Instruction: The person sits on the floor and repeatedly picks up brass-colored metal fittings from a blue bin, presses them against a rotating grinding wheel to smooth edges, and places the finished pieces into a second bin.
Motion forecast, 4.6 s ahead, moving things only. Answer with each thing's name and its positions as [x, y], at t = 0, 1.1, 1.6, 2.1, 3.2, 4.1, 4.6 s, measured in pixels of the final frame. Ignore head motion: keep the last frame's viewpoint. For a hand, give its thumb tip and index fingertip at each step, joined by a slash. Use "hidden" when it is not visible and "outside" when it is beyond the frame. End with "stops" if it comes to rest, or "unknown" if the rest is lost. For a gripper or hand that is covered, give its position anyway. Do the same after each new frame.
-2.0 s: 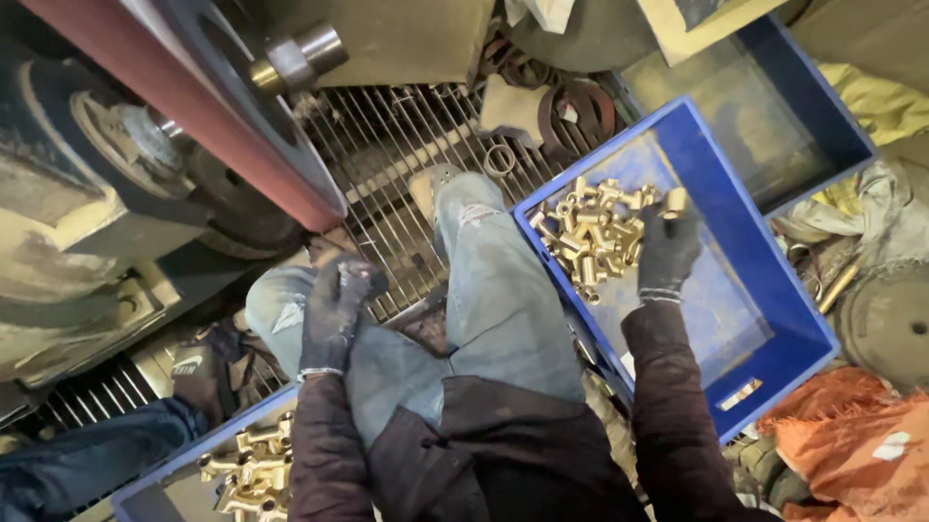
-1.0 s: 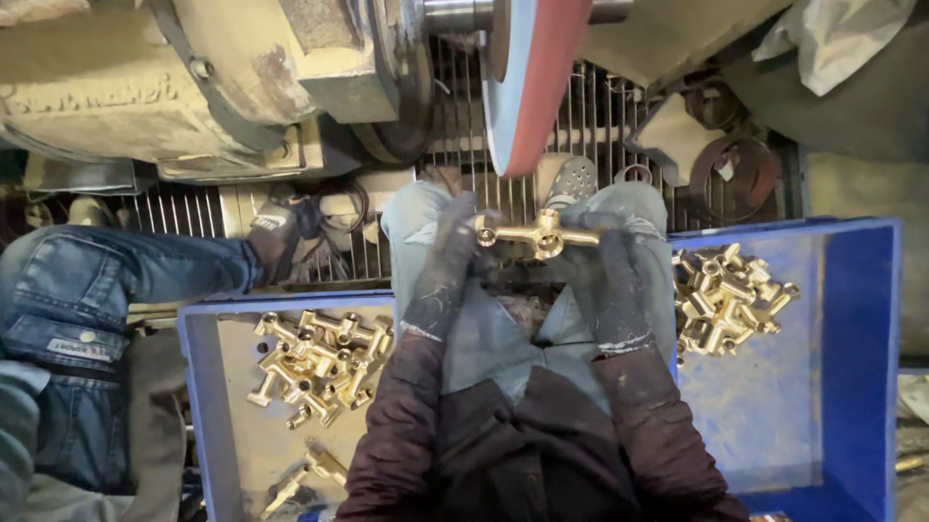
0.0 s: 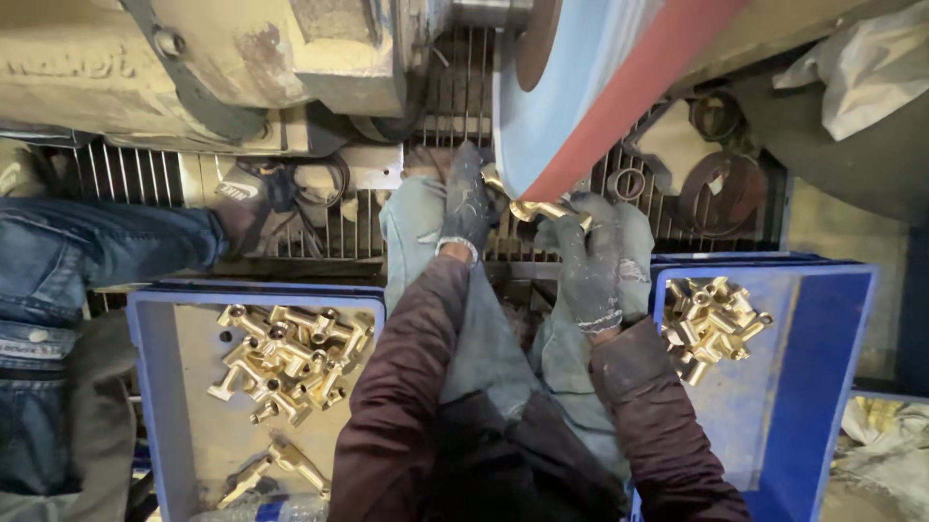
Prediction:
brass faucet body fitting: [528, 206] [517, 233] [510, 200] [514, 197] [552, 210] [612, 277] [532, 275]
left hand: [467, 155]/[485, 153] [465, 227]/[467, 209] [490, 220]/[480, 200] [463, 172]/[473, 182] [489, 196]/[501, 209] [515, 286]/[522, 253] [477, 236]/[489, 224]
right hand: [569, 223]/[575, 206] [586, 241]/[585, 218] [527, 188]/[543, 178] [573, 225]/[575, 202] [604, 203]/[587, 203] [646, 248]/[633, 233] [584, 303]/[572, 280]

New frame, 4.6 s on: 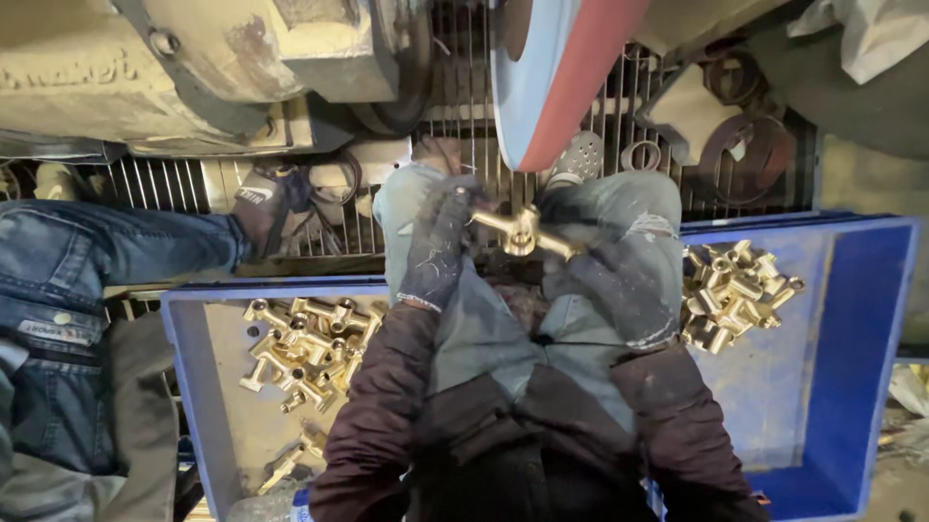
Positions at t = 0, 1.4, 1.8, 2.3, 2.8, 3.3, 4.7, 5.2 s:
brass faucet body fitting: [523, 232] [529, 168] [516, 194] [508, 182] [506, 167] [501, 170] [540, 202] [586, 208]
left hand: [466, 198]/[478, 188] [460, 140]/[481, 167] [464, 196]/[469, 182] [475, 191]/[468, 174] [451, 156]/[461, 153] [475, 182]/[475, 179] [493, 182]/[507, 191] [476, 223]/[469, 188]
right hand: [574, 254]/[562, 234] [584, 128]/[570, 166] [574, 207]/[574, 181] [542, 183]/[543, 177] [578, 169]/[565, 157] [548, 159]/[537, 167] [582, 214]/[584, 199] [582, 240]/[584, 213]

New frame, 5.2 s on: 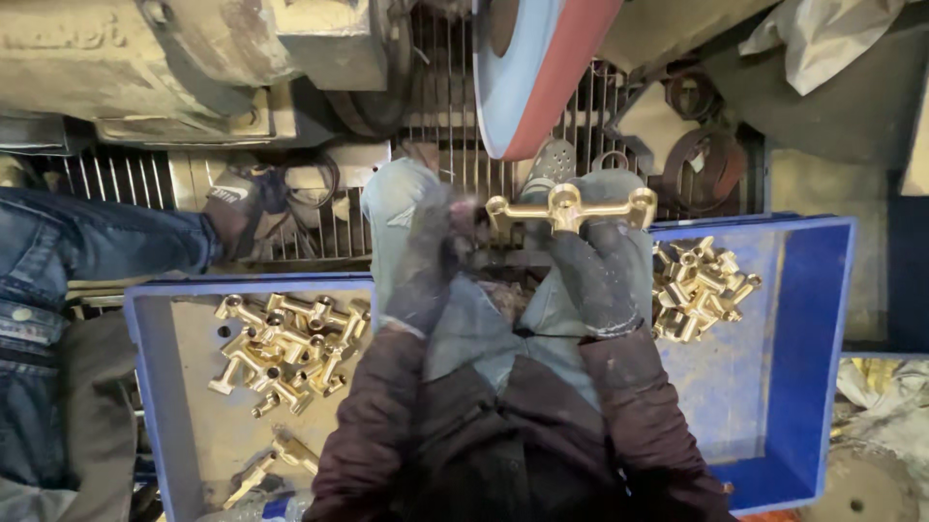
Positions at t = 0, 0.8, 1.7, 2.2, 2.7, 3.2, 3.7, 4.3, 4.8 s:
brass faucet body fitting: [566, 209] [510, 193] [515, 186] [520, 194] [502, 185] [515, 192] [532, 227] [528, 196] [513, 184]
left hand: [460, 220]/[453, 187] [483, 184]/[484, 195] [484, 173]/[484, 182] [491, 182]/[491, 191] [481, 167]/[477, 179] [491, 183]/[491, 192] [487, 196]/[498, 192] [493, 190]/[497, 191] [486, 173]/[483, 180]
right hand: [562, 239]/[563, 213] [532, 209]/[531, 178] [533, 187]/[524, 183] [533, 212]/[551, 190] [520, 193]/[511, 186] [540, 198]/[525, 182] [547, 242]/[544, 199] [553, 198]/[545, 175] [530, 184]/[525, 172]

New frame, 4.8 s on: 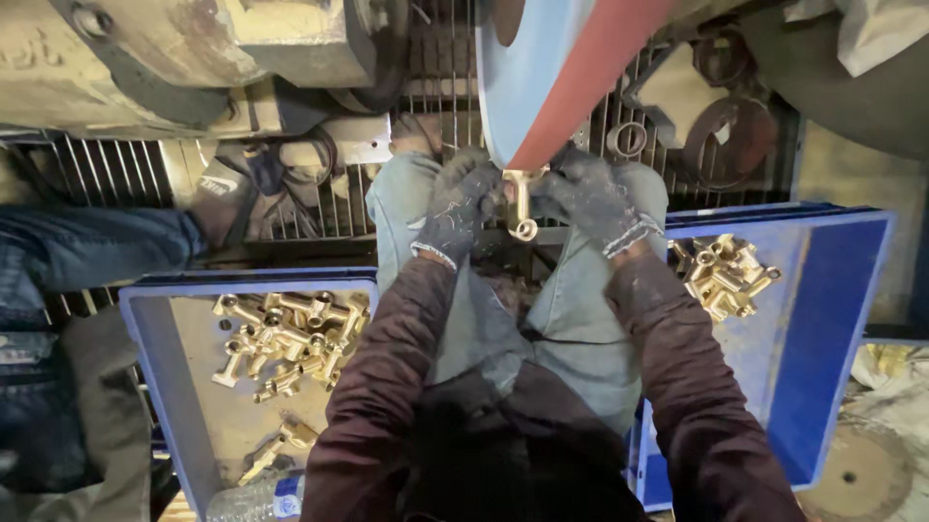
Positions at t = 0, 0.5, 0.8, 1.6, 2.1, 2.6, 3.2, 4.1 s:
brass faucet body fitting: [523, 178] [525, 176] [548, 188] [290, 316] hidden hidden hidden hidden
brass faucet body fitting: hidden hidden hidden hidden hidden hidden [742, 292] [545, 346]
left hand: [494, 166]/[490, 173] [494, 167]/[495, 174] [505, 214]/[510, 205] [265, 349]/[266, 343] [252, 335]/[248, 329] [499, 250]/[484, 240] [492, 246]/[484, 228] [521, 290]/[533, 271]
right hand: [541, 179]/[536, 164] [555, 173]/[546, 167] [575, 205]/[566, 175] [482, 236]/[471, 230] [501, 260]/[473, 228] [738, 292]/[734, 276] [751, 289]/[739, 292] [581, 314]/[546, 309]

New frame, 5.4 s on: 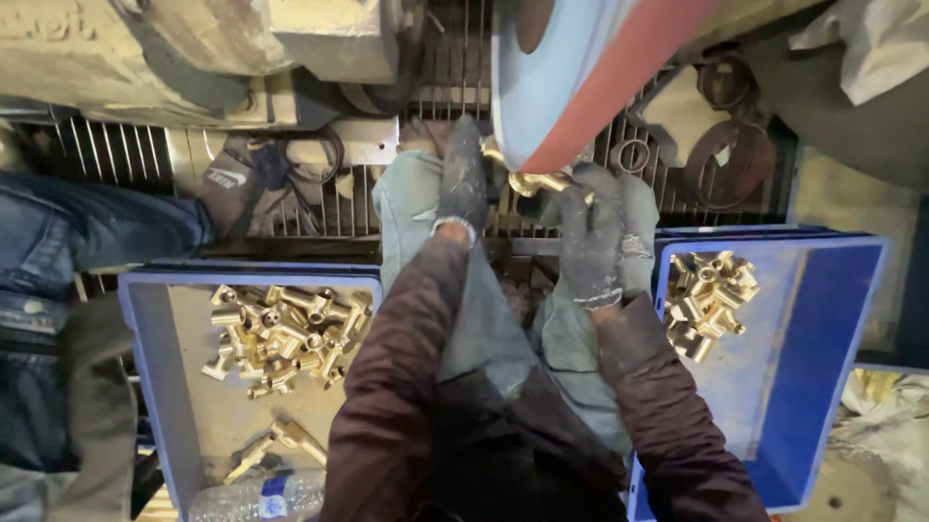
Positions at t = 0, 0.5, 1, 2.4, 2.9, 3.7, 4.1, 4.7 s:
brass faucet body fitting: [528, 178] [530, 174] [531, 222] [501, 176] [528, 209] [550, 167] [596, 236] [540, 233]
left hand: [467, 135]/[478, 122] [458, 148]/[479, 153] [472, 209]/[473, 194] [453, 183]/[460, 181] [478, 214]/[486, 218] [494, 130]/[517, 146] [513, 264]/[521, 222] [474, 196]/[482, 177]
right hand: [579, 196]/[581, 183] [588, 138]/[578, 156] [588, 231]/[583, 213] [561, 165]/[548, 178] [573, 207]/[570, 192] [584, 188]/[585, 177] [639, 212]/[603, 197] [596, 246]/[590, 229]

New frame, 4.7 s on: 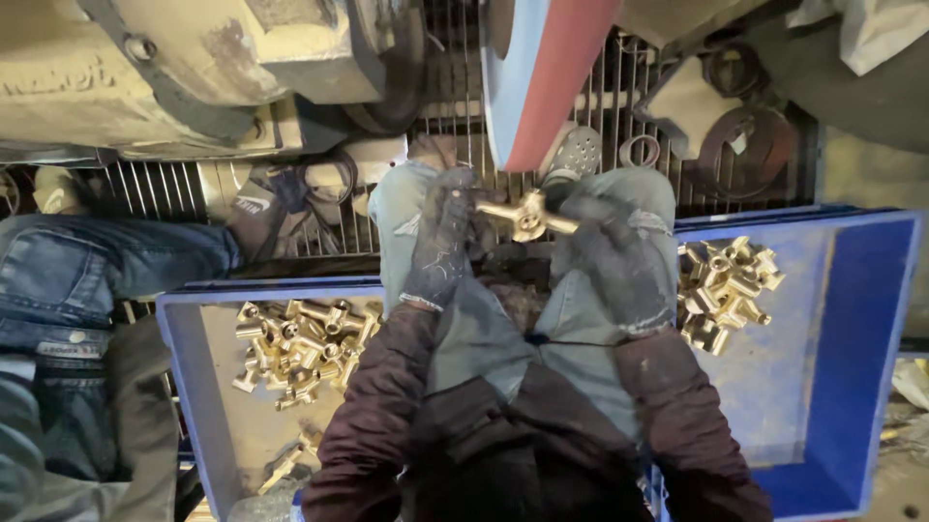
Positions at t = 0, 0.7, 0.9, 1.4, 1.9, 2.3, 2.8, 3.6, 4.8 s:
brass faucet body fitting: [530, 218] [517, 162] [519, 167] [530, 179] [508, 185] [488, 173] [498, 167] [552, 168] [575, 204]
left hand: [463, 187]/[471, 171] [455, 119]/[480, 124] [453, 132]/[475, 136] [460, 152]/[478, 174] [457, 183]/[463, 172] [462, 188]/[455, 171] [441, 152]/[456, 165] [483, 157]/[497, 168] [483, 202]/[488, 191]
right hand: [583, 224]/[576, 208] [558, 176]/[557, 167] [560, 162]/[559, 152] [589, 158]/[579, 190] [569, 170]/[558, 156] [524, 149]/[512, 152] [560, 162]/[548, 171] [595, 172]/[587, 168] [572, 240]/[569, 212]

